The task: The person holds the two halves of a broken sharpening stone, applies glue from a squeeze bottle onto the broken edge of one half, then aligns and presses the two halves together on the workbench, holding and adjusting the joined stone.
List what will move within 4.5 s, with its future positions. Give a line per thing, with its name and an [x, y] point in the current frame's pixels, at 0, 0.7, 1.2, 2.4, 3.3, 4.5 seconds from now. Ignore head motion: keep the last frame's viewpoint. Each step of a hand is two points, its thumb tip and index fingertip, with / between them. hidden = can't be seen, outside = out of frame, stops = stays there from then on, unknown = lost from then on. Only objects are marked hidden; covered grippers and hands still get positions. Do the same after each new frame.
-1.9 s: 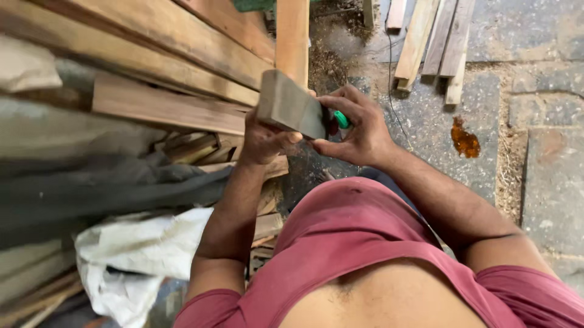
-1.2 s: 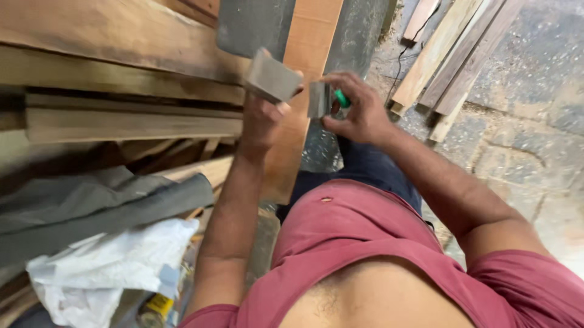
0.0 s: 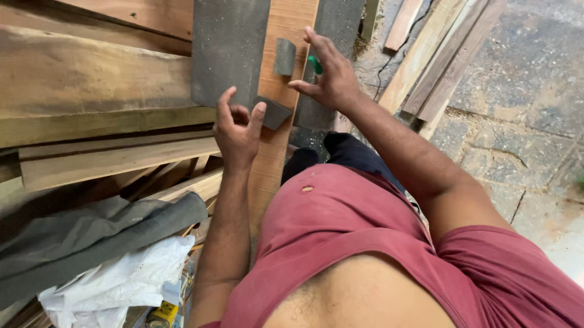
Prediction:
white glue squeeze bottle: hidden [345, 150] [309, 158] [307, 134] [295, 170] [363, 82]
green glue bottle cap: [315, 65] [339, 139] [289, 154] [282, 132] hidden [234, 123]
left hand: [264, 105]/[235, 89] [331, 156]/[343, 130] [285, 160]/[299, 151] [278, 130]/[289, 118] [273, 161]/[303, 171] [244, 98]/[243, 104]
right hand: [291, 86]/[308, 28] [341, 158]/[331, 147] [308, 171]/[300, 168] [294, 154]/[297, 131] [296, 172]/[274, 173] [359, 95]/[369, 65]

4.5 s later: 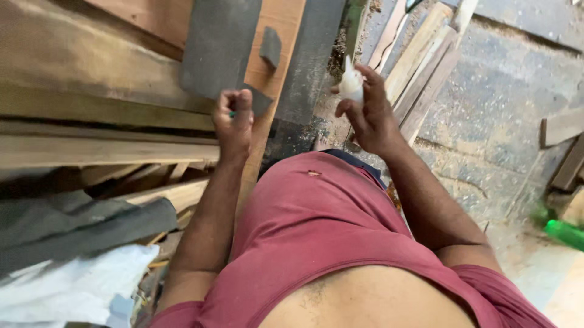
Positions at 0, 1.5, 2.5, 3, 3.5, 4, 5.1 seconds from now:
white glue squeeze bottle: [351, 86] [303, 18] [298, 26] [303, 16] [302, 5] [300, 6] [295, 31]
left hand: [245, 91]/[242, 99] [293, 52]/[276, 46] stops
right hand: [348, 97]/[357, 72] [301, 30]/[299, 12] [295, 35]/[293, 19] [299, 26]/[299, 8] [299, 13]/outside [297, 13]/outside [289, 40]/[291, 24]

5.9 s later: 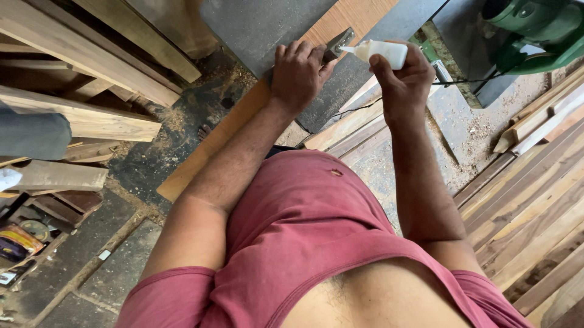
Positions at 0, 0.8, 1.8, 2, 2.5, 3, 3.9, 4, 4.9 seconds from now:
white glue squeeze bottle: [381, 54] [366, 71] [347, 76] [351, 67] [347, 68] [350, 69] [356, 56] [357, 56] [356, 62]
left hand: [335, 63]/[322, 46] [324, 68]/[303, 42] [288, 78]/[278, 67] [319, 74]/[299, 44] [322, 60]/[304, 56] [320, 61]/[303, 57] [323, 54]/[307, 48] stops
right hand: [373, 56]/[380, 49] [372, 73]/[371, 61] [344, 80]/[351, 68] [346, 69]/[354, 57] [341, 72]/[347, 60] [343, 73]/[349, 63] [349, 59]/[356, 47] stops

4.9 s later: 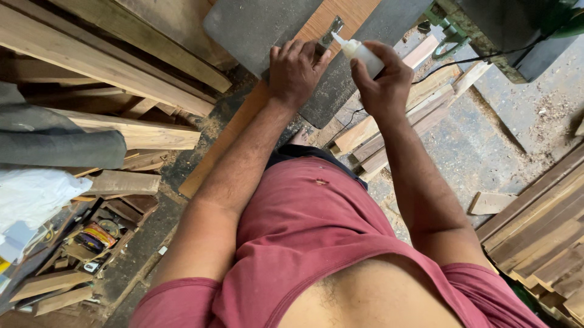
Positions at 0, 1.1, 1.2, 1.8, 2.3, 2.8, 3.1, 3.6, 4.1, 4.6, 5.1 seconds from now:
white glue squeeze bottle: [363, 57] [362, 55] [361, 56] [363, 57] [369, 50] [373, 42] [369, 49] [373, 49] [380, 32] [377, 38] [379, 37]
right hand: [356, 58]/[365, 44] [353, 59]/[361, 41] [353, 59]/[361, 42] [355, 58]/[363, 42] [360, 52]/[368, 35] [361, 43]/[368, 27] [362, 52]/[369, 34] [367, 51]/[373, 35] [371, 35]/[376, 23] [369, 38]/[376, 21] [368, 39]/[376, 20]

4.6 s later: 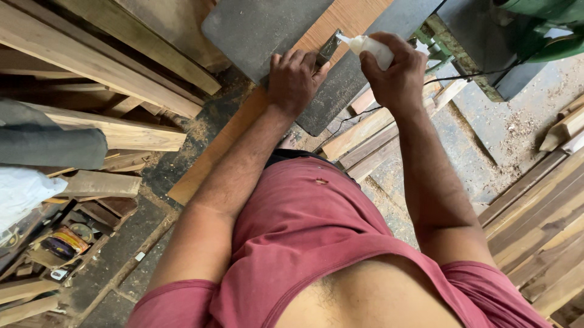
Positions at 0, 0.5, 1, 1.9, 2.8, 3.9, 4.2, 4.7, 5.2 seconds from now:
white glue squeeze bottle: [371, 51] [373, 50] [375, 43] [371, 48] [358, 62] [366, 66] [366, 65] [368, 65] [373, 56]
right hand: [364, 50]/[371, 35] [363, 51]/[371, 34] [366, 45]/[373, 30] [362, 49]/[368, 33] [350, 64]/[356, 48] [358, 69]/[364, 51] [356, 67]/[361, 51] [358, 67]/[364, 51] [364, 58]/[370, 44]

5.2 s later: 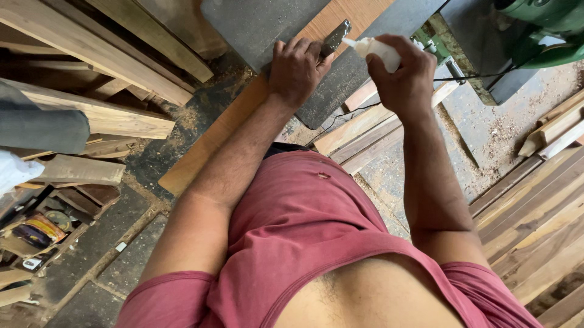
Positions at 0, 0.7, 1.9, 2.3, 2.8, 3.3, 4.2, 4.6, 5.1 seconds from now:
white glue squeeze bottle: [379, 53] [382, 51] [378, 58] [375, 53] [371, 53] [385, 49] [385, 42] [383, 50] [381, 50]
right hand: [369, 54]/[376, 40] [375, 53]/[380, 41] [368, 61]/[376, 45] [367, 57]/[374, 41] [364, 55]/[372, 39] [376, 52]/[382, 37] [378, 41]/[386, 27] [379, 48]/[383, 42] [376, 48]/[380, 40]

